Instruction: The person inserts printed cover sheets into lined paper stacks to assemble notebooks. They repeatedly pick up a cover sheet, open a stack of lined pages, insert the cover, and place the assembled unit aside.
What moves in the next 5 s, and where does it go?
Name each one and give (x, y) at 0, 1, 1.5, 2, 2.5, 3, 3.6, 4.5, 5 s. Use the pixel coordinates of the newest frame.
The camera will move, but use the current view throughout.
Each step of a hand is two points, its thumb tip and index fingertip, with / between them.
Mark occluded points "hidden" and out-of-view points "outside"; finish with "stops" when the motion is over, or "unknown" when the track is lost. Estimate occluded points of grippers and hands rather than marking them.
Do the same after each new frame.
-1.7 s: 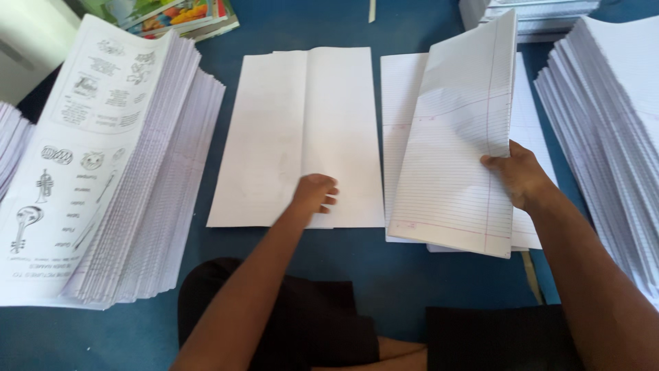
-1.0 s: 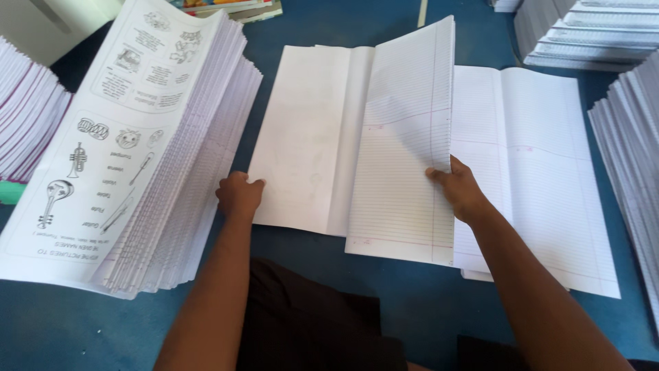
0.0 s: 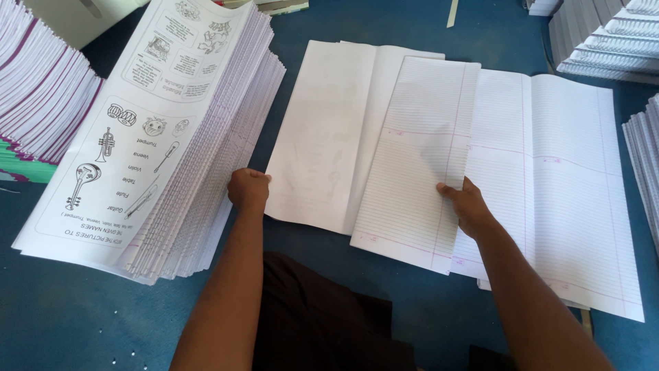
folded bundle of lined pages: (420, 163) (422, 163) (420, 160) (412, 142) (405, 137) (424, 180) (419, 209) hidden hidden
printed cover sheet with instrument pictures: (329, 139) (330, 138) (331, 136) (331, 131) (348, 121) (388, 113) (395, 124) (403, 142) (404, 137)
left hand: (269, 177)/(263, 179) (270, 169)/(266, 175) (278, 166)/(273, 173) (295, 151)/(296, 155) (340, 155)/(345, 164) (382, 182)/(383, 182) (398, 187)/(399, 190) (360, 175)/(364, 178) (358, 175)/(366, 179)
right hand: (440, 185)/(446, 181) (441, 184)/(446, 181) (442, 181)/(450, 178) (433, 160)/(439, 155) (419, 150)/(427, 147) (418, 153)/(426, 150) (414, 148)/(422, 155) (436, 157)/(439, 164) (437, 151)/(433, 160)

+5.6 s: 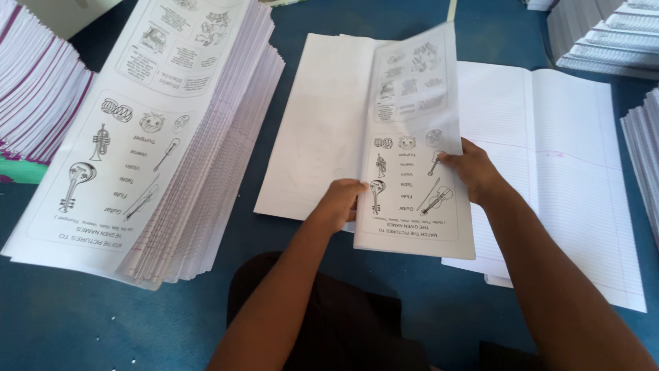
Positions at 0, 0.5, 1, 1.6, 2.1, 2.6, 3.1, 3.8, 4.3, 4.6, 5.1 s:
printed cover sheet with instrument pictures: (414, 144) (431, 116) (427, 97) (433, 77) (436, 71) (433, 71) (429, 72) (374, 65) (241, 76) (162, 95) (143, 134)
left hand: (366, 185)/(372, 189) (379, 112)/(381, 114) (382, 85)/(388, 78) (384, 79)/(385, 69) (380, 88)/(381, 74) (378, 97)/(381, 91) (370, 108)/(373, 99) (328, 29)/(326, 33) (184, 26)/(184, 27) (94, 50)/(88, 47) (73, 104)/(67, 106)
right hand: (440, 155)/(441, 145) (463, 140)/(459, 124) (472, 105)/(480, 93) (478, 72)/(502, 57) (471, 91)/(497, 55) (472, 92)/(481, 66) (463, 104)/(470, 77) (426, 74)/(436, 46) (279, 83)/(289, 58) (182, 117)/(210, 77) (153, 147)/(176, 113)

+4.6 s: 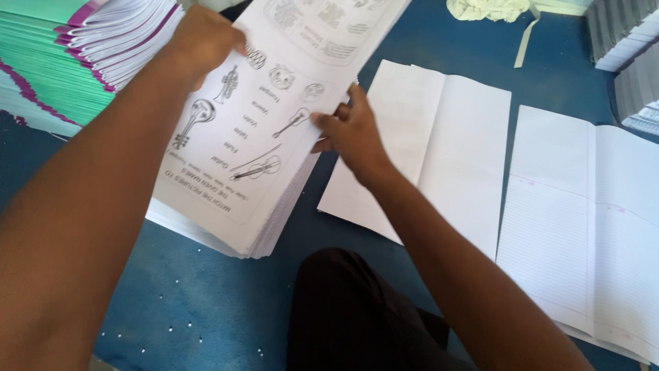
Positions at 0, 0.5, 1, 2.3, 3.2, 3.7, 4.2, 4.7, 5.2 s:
printed cover sheet with instrument pictures: (276, 93) (247, 123) (255, 125) (259, 105) stops
left hand: (246, 47)/(240, 44) (208, 88)/(201, 90) (219, 88)/(213, 83) (350, 120)/(340, 89) (472, 254)/(477, 244) (477, 259)/(478, 244) (476, 259)/(477, 246) (526, 246)/(512, 257) (526, 255)/(511, 264)
right hand: (315, 114)/(336, 84) (275, 135)/(292, 110) (280, 134)/(301, 107) (402, 167)/(411, 157) (522, 307)/(530, 280) (526, 303)/(529, 287) (529, 299)/(534, 296) (577, 284)/(567, 277) (576, 283)/(576, 275)

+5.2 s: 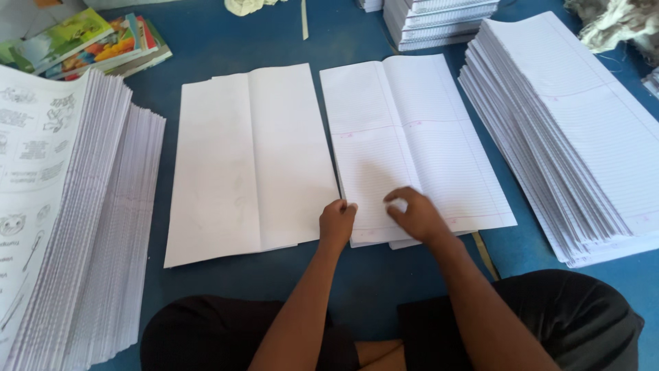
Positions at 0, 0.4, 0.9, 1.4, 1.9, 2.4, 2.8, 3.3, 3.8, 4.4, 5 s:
single lined sheet: (410, 146) (408, 147) (408, 148) (410, 147) (408, 150) (391, 153) (364, 156) (363, 156) (360, 157) (381, 143) (428, 155)
folded bundle of lined pages: (587, 113) (587, 113) (592, 115) (587, 114) (532, 68) (475, 105) (441, 130) (439, 134) (442, 138) (451, 136) (461, 88)
left hand: (355, 204)/(349, 218) (353, 203)/(351, 214) (354, 206)/(351, 218) (353, 206)/(351, 218) (346, 205)/(343, 214) (333, 207)/(330, 216) (331, 208)/(328, 218) (330, 207)/(327, 217) (331, 210)/(329, 219) (403, 182)/(408, 183) (463, 189)/(459, 195)
right hand: (389, 209)/(389, 202) (499, 141)/(532, 115) (540, 162)/(575, 161) (544, 157)/(562, 153) (550, 113)/(566, 101) (495, 92)/(507, 57) (463, 128)/(474, 104) (458, 141)/(471, 120) (459, 143)/(470, 128) (461, 147)/(468, 134) (447, 141)/(464, 146)

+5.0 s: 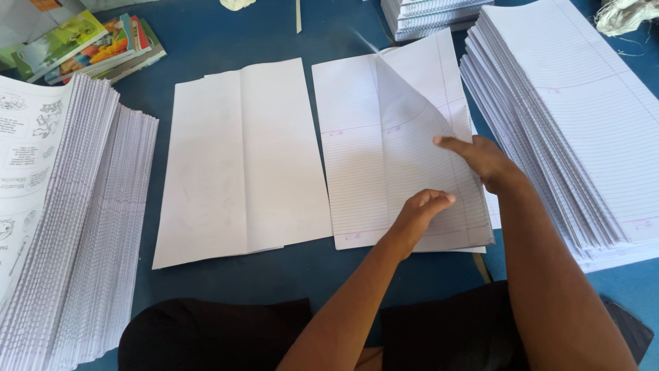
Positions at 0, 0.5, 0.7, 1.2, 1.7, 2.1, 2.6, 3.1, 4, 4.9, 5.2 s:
single lined sheet: (427, 155) (429, 145) (427, 151) (418, 153) (421, 150) (416, 154) (383, 145) (314, 154) (293, 159) (285, 152) (281, 150)
printed cover sheet with instrument pictures: (244, 163) (244, 163) (244, 163) (244, 163) (244, 163) (244, 163) (244, 163) (244, 163) (213, 170) stops
left hand: (452, 197)/(451, 202) (376, 201)/(369, 193) (375, 203)/(377, 199) (376, 200)/(377, 202) (376, 197)/(378, 200) (370, 200)/(371, 203) (273, 201)/(277, 201) (184, 221)/(185, 223) (162, 240)/(153, 243) (158, 223)/(153, 224) (159, 221)/(159, 226)
right hand: (439, 144)/(461, 147) (457, 154)/(470, 151) (455, 155)/(468, 156) (447, 163)/(461, 163) (445, 160)/(456, 169) (437, 170)/(444, 160) (407, 164)/(413, 145) (337, 170)/(340, 157) (316, 179)/(328, 166) (307, 168)/(318, 156) (301, 163)/(309, 152)

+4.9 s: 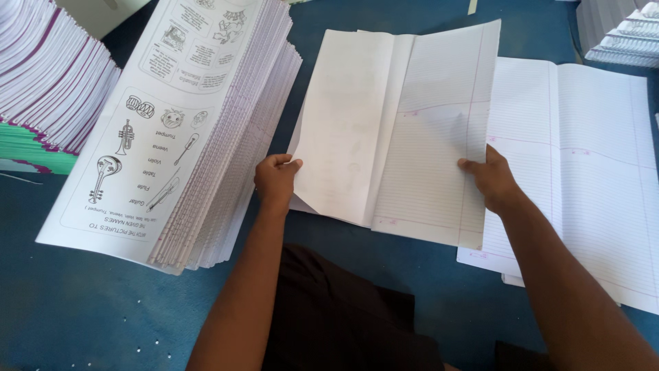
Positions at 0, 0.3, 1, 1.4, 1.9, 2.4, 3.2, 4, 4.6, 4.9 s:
printed cover sheet with instrument pictures: (350, 126) (350, 128) (363, 125) (389, 103) (425, 117) (427, 135) (432, 132) (438, 131) stops
left hand: (300, 161)/(293, 161) (303, 161)/(299, 165) (331, 153)/(331, 156) (376, 159)/(375, 161) (447, 179)/(442, 178) (372, 165)/(374, 160) (378, 183)/(369, 176) (394, 179)/(398, 184) stops
right hand: (461, 161)/(470, 152) (456, 153)/(462, 145) (452, 153)/(462, 142) (451, 153)/(460, 142) (455, 155)/(452, 146) (454, 165)/(454, 150) (454, 158)/(453, 146) (492, 127)/(465, 138) (500, 153)/(475, 154) (477, 166)/(480, 150)

